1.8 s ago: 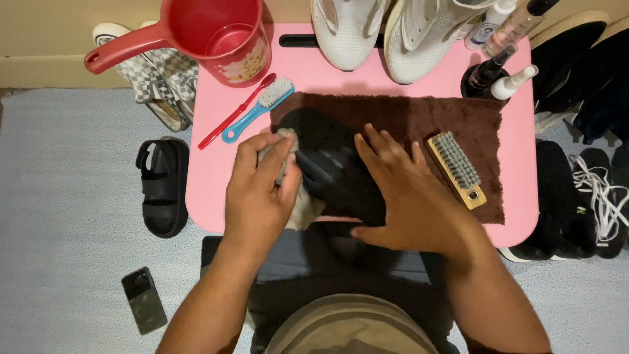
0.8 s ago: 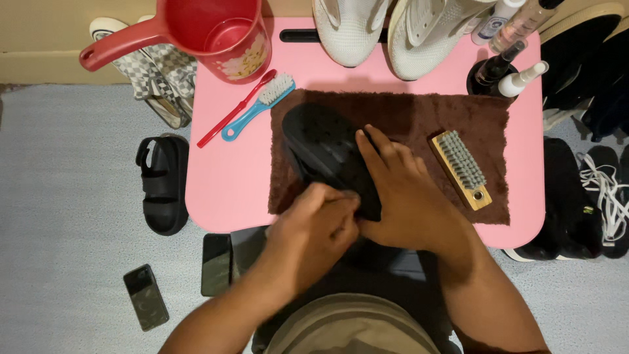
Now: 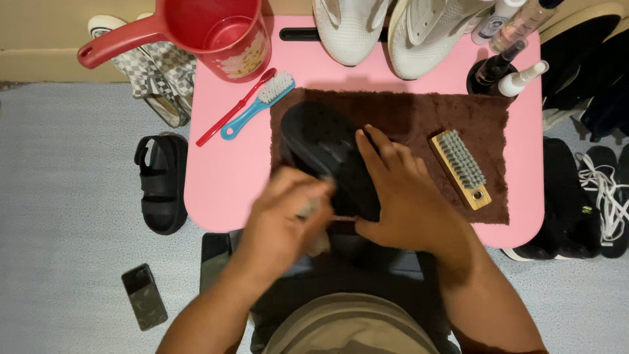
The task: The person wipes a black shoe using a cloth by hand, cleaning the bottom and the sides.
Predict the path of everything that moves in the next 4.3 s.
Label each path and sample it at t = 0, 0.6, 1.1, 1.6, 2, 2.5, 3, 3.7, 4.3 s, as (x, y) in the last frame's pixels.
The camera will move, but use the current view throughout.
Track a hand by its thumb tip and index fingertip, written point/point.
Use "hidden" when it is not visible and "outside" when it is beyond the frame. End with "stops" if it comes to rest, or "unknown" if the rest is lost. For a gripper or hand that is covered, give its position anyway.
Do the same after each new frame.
black strapped sandal: (332, 159) (330, 160) (334, 176) (322, 177) (325, 176) (344, 184) (330, 190) (331, 189) (321, 182)
grey-beige cloth: (313, 216) (351, 224) (268, 239) (316, 192) (322, 185) (340, 172) (343, 220) (347, 281) (319, 247)
left hand: (328, 206)/(332, 184) (352, 233)/(367, 224) (261, 218)/(269, 213) (335, 209)/(338, 180) (319, 207)/(326, 192) (335, 189)/(344, 177) (366, 231)/(375, 217) (347, 254)/(342, 227) (344, 238)/(327, 206)
right hand: (357, 226)/(361, 136) (365, 227)/(360, 135) (367, 233)/(362, 141) (366, 215)/(352, 157) (365, 216)/(356, 162) (382, 228)/(378, 173) (386, 240)/(373, 187) (377, 245)/(393, 199) (348, 263)/(390, 199)

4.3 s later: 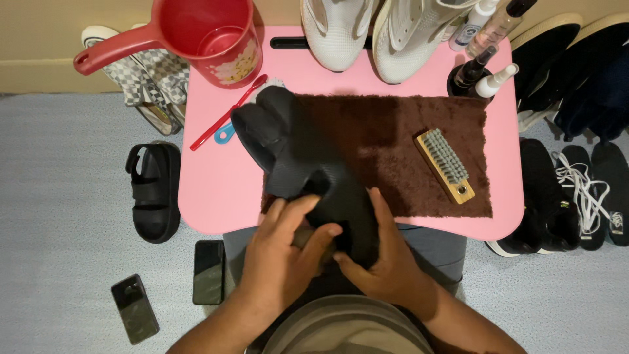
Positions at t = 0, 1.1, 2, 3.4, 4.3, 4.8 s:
black strapped sandal: (313, 177) (331, 154) (327, 146) (325, 147) (320, 146) (316, 145)
grey-beige cloth: (313, 241) (367, 260) (386, 190) (381, 190) (357, 164) (350, 158)
left hand: (336, 231)/(319, 202) (363, 280)/(366, 272) (340, 169)/(329, 137) (344, 160)/(329, 130) (335, 166)/(328, 136) (331, 164)/(331, 138)
right hand: (340, 258)/(379, 194) (359, 298)/(383, 292) (352, 238)/(372, 217) (358, 222)/(377, 215) (361, 202)/(376, 203) (346, 183)/(349, 183)

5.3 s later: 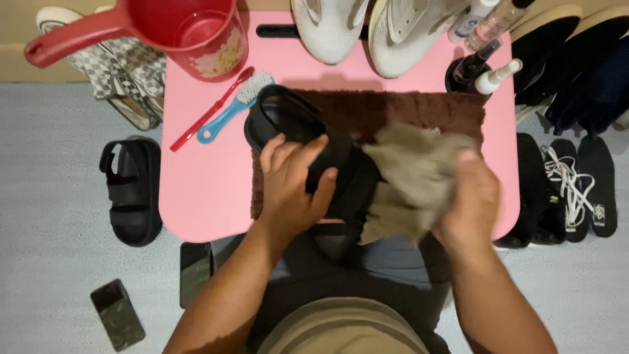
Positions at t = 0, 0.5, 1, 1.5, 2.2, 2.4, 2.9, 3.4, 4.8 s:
grey-beige cloth: (413, 182) (398, 236) (378, 231) (371, 227) (376, 228) (400, 233) (383, 196) (390, 175) (383, 212)
left hand: (334, 168)/(325, 136) (354, 192)/(351, 169) (358, 191)/(357, 171) (356, 188)/(354, 171) (356, 184)/(354, 171) (354, 186)/(356, 172) (353, 188)/(356, 173) (356, 189)/(357, 174) (356, 184)/(356, 171)
right hand: (465, 156)/(450, 162) (415, 231)/(396, 192) (380, 209)/(374, 179) (378, 208)/(375, 177) (386, 223)/(378, 192) (420, 233)/(394, 204) (365, 229)/(374, 221) (371, 222)/(374, 209) (370, 230)/(387, 225)

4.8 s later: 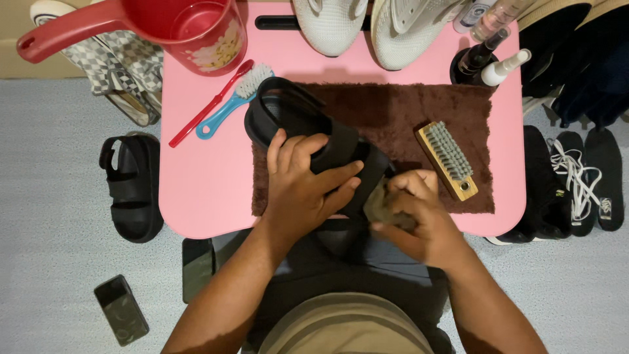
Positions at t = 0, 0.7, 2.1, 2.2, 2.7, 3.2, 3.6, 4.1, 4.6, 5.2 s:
black strapped sandal: (322, 148) (323, 149) (329, 155) (329, 155) (322, 154) (328, 158) (318, 161) (310, 163) stops
grey-beige cloth: (385, 206) (390, 195) (333, 266) (333, 278) (258, 232) (284, 167) (278, 198) (289, 187) (278, 168) (274, 139)
left hand: (358, 178)/(358, 164) (356, 176)/(357, 162) (336, 287)/(337, 251) (319, 291)/(309, 293) (251, 224)/(258, 229) (280, 144)/(282, 145) (317, 153)/(292, 134) (310, 206)/(296, 209) (303, 214)/(299, 193) (300, 198)/(287, 158)
right hand: (372, 225)/(390, 219) (359, 228)/(390, 184) (362, 301)/(346, 284) (359, 296)/(348, 275) (321, 211)/(359, 140) (325, 209)/(355, 138) (324, 213)/(336, 159) (315, 206)/(336, 154) (321, 209)/(340, 145) (323, 207)/(338, 139)

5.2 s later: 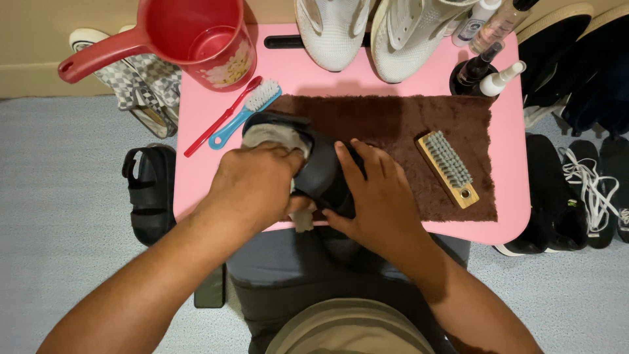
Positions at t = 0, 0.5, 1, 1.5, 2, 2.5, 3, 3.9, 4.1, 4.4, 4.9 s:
grey-beige cloth: (280, 148) (267, 147) (273, 137) (266, 132) (274, 144) (215, 193) (250, 187) (267, 157) (256, 153) (259, 172) (272, 173)
left hand: (304, 203)/(292, 165) (287, 188)/(280, 179) (303, 203)/(293, 150) (293, 193)/(276, 148) (294, 193)/(285, 171) (186, 187)/(199, 171) (248, 174)/(254, 159) (278, 186)/(270, 165) (280, 184)/(255, 167) (279, 182)/(258, 176) (280, 190)/(275, 166)

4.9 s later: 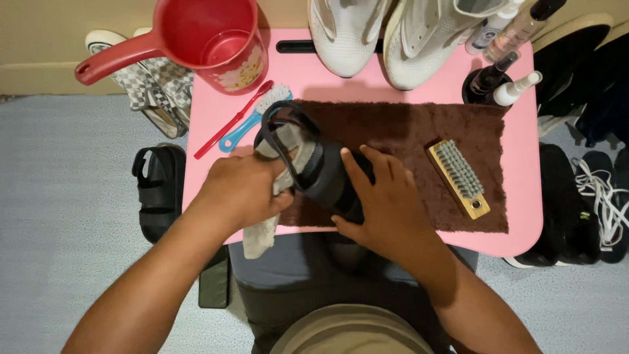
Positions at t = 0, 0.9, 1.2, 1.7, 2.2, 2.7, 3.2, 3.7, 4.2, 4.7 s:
grey-beige cloth: (280, 177) (271, 184) (277, 184) (272, 187) (225, 235) (297, 203) (302, 198) (272, 201) (355, 199) (357, 203)
left hand: (288, 194)/(283, 170) (283, 199)/(269, 183) (276, 194)/(295, 187) (277, 197)/(280, 173) (196, 249)/(192, 199) (314, 144)/(319, 156) (318, 188)/(323, 185) (277, 182)/(283, 163) (380, 224)/(360, 218) (383, 195)/(358, 219)
right hand: (334, 219)/(345, 154) (332, 217)/(349, 151) (332, 218)/(349, 149) (333, 217)/(350, 149) (333, 219)/(350, 149) (336, 216)/(346, 146) (337, 213)/(351, 146) (336, 217)/(357, 143) (350, 205)/(378, 146) (347, 201)/(379, 144)

